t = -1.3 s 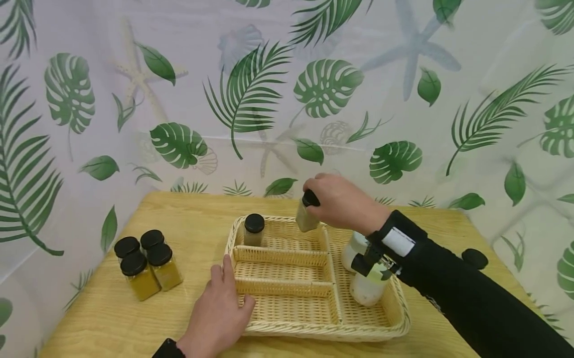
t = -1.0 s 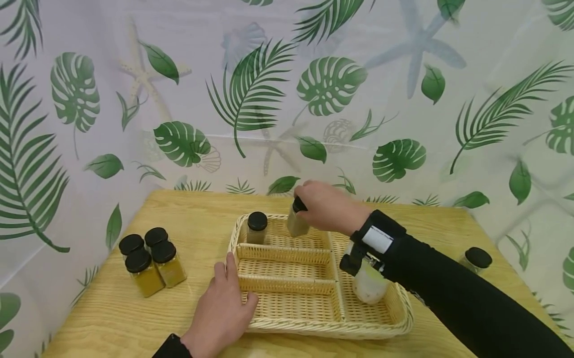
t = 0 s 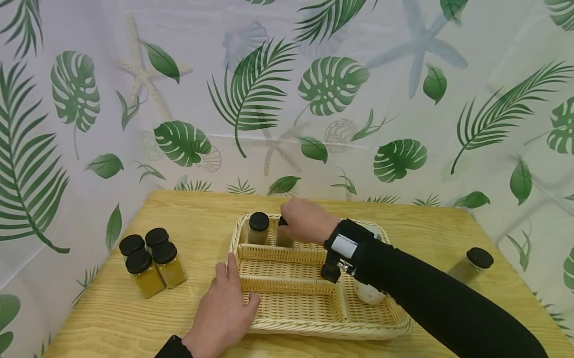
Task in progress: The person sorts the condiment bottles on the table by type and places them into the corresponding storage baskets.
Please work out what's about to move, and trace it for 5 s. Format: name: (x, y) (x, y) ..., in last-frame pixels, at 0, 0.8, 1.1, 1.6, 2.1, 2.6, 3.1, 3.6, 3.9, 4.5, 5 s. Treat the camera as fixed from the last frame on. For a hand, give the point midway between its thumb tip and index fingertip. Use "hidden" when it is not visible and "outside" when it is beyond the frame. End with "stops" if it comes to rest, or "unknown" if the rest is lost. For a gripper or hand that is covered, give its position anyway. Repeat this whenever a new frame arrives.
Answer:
right hand: (294, 226) (295, 230) (298, 228) (317, 212) (358, 207) (397, 213) (428, 220) (451, 235) (456, 242) (461, 250) (457, 243)

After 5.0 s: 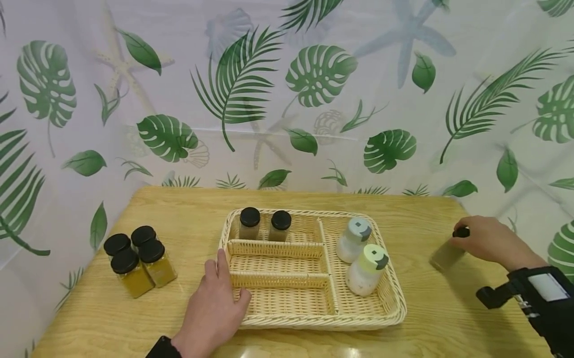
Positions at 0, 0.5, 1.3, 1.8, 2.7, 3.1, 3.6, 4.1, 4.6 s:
black-lidded jar of brown spice: (449, 250) (432, 222) (378, 197) (353, 193) (315, 214) (307, 225) stops
right hand: (446, 233) (429, 209) (379, 187) (354, 185) (320, 204) (312, 215) (308, 222) (308, 224) (334, 208)

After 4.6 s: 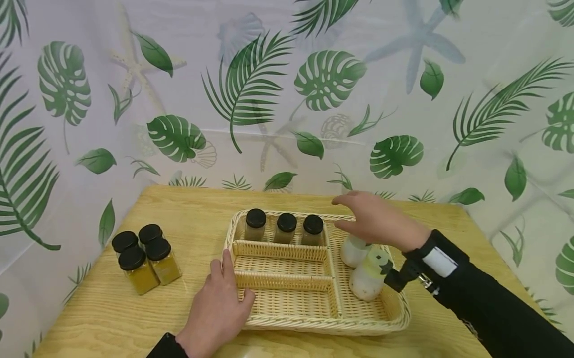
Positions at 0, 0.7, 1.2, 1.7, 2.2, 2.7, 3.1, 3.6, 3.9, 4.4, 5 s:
black-lidded jar of yellow spice: (164, 262) (164, 262) (164, 262) (164, 262) (164, 262) (164, 262) (164, 262) (164, 262) (171, 261) (174, 265) (184, 264)
left hand: (251, 260) (252, 260) (252, 261) (253, 260) (250, 259) (231, 244) (200, 241) (188, 244) (185, 243) (189, 244) (198, 242)
right hand: (339, 212) (390, 227) (385, 239) stops

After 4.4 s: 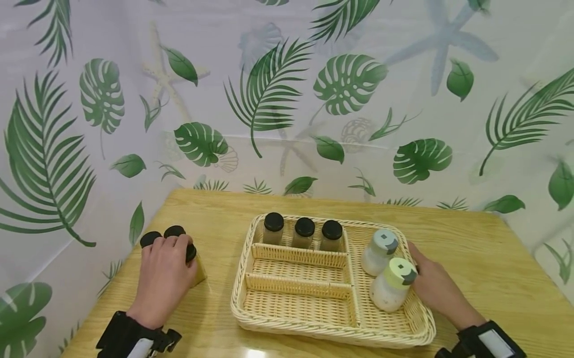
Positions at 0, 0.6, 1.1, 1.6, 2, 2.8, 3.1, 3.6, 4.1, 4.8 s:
black-lidded jar of yellow spice: (195, 265) (203, 264) (214, 248) (244, 240) (276, 246) (323, 256) (333, 260) (340, 265) (343, 267) (337, 266)
left hand: (210, 245) (218, 243) (229, 229) (259, 224) (289, 231) (331, 244) (341, 247) (349, 254) (352, 256) (335, 246)

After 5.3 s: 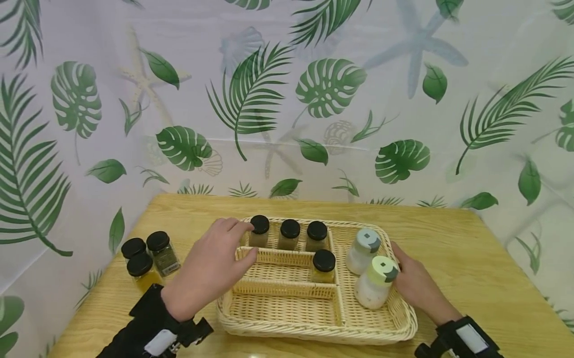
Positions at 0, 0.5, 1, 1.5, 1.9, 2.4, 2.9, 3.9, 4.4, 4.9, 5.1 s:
black-lidded jar of yellow spice: (144, 272) (144, 272) (144, 272) (146, 274) (149, 280) (158, 281) (181, 254) (247, 252) (255, 260) (258, 261) (259, 260)
left hand: (267, 236) (216, 249) (179, 257) (172, 257) (174, 258) (184, 258) (206, 236) (263, 233) (269, 245) stops

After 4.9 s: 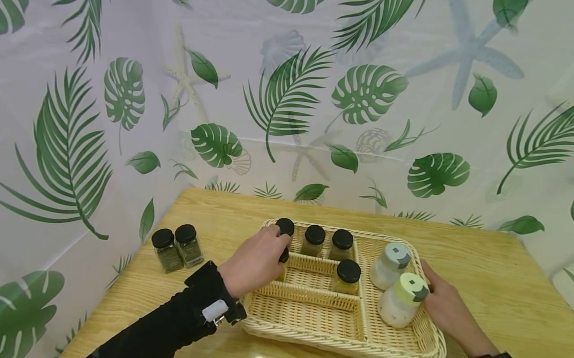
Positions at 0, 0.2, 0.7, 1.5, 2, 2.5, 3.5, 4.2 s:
black-lidded jar of green herbs: (189, 246) (189, 246) (189, 246) (189, 246) (189, 246) (193, 242) (205, 235) (235, 258)
left hand: (293, 248) (295, 249) (297, 244) (244, 232) (218, 228) (212, 227) (218, 223) (239, 229)

